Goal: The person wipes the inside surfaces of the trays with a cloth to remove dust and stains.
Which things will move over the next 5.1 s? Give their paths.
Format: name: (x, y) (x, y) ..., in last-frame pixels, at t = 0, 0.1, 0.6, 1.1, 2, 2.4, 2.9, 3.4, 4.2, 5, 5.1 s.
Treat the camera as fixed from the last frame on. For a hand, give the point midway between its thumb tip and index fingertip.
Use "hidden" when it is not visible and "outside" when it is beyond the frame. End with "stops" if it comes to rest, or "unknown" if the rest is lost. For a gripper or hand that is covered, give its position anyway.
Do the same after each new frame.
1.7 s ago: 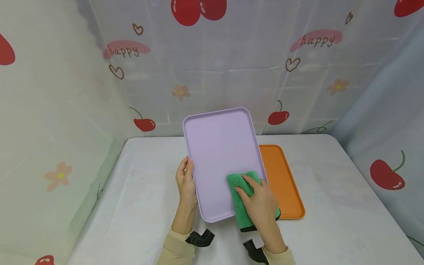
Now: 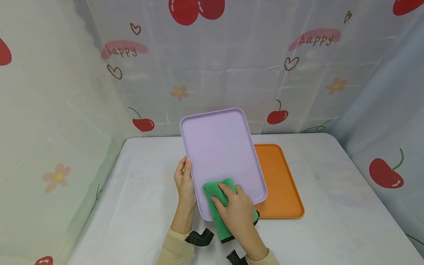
green cleaning cloth: (227, 208) (222, 210) (222, 210) (236, 207) (258, 200) (251, 207) (230, 221) (225, 224) (236, 222) (282, 209) (284, 208)
right hand: (217, 192) (212, 194) (209, 196) (224, 192) (254, 182) (246, 187) (218, 203) (210, 210) (222, 210) (269, 195) (271, 192)

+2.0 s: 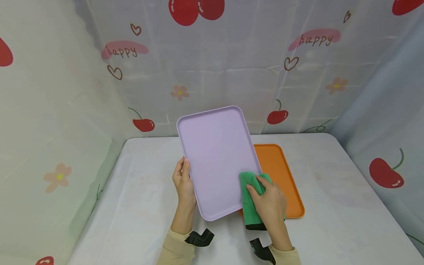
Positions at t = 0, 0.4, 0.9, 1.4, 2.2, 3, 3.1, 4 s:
lavender plastic tray: (221, 162) (219, 161) (221, 162) (224, 163) (228, 165) (227, 167) (227, 167) (193, 175)
green cleaning cloth: (258, 200) (251, 206) (230, 221) (225, 224) (236, 222) (282, 209) (284, 207) (345, 207)
left hand: (190, 157) (188, 157) (190, 156) (192, 157) (197, 158) (197, 158) (196, 158) (166, 164)
right hand: (254, 182) (246, 187) (218, 203) (210, 210) (222, 210) (269, 194) (271, 192) (337, 188)

